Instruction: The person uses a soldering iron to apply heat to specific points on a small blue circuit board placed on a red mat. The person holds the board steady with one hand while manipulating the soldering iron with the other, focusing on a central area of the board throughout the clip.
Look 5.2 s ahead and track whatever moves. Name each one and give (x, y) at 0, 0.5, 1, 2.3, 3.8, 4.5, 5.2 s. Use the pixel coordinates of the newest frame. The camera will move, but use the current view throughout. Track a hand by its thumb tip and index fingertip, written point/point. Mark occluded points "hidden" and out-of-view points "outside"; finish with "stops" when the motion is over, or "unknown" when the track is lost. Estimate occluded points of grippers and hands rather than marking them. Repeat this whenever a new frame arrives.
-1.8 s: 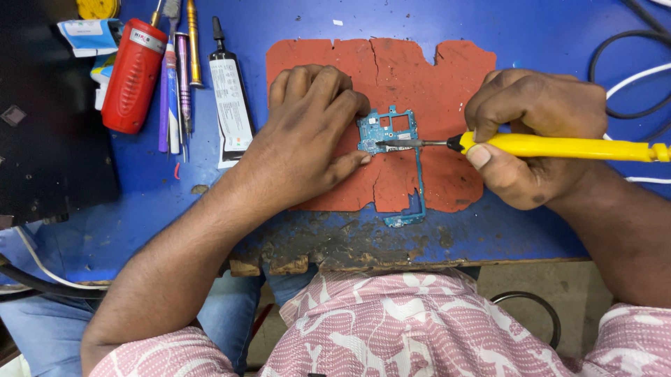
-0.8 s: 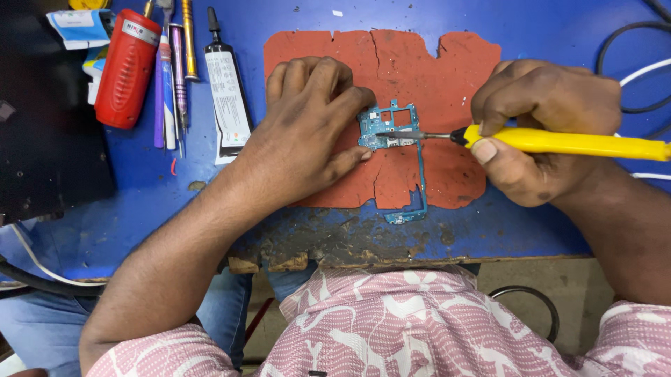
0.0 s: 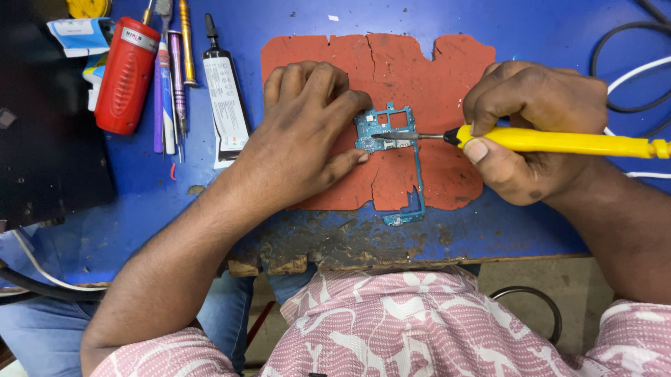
right hand: (464, 134)/(485, 120) (463, 136)/(485, 119) (464, 136)/(485, 122) (467, 139)/(487, 125) (467, 141)/(486, 127) (465, 144)/(485, 131) (459, 148)/(479, 132)

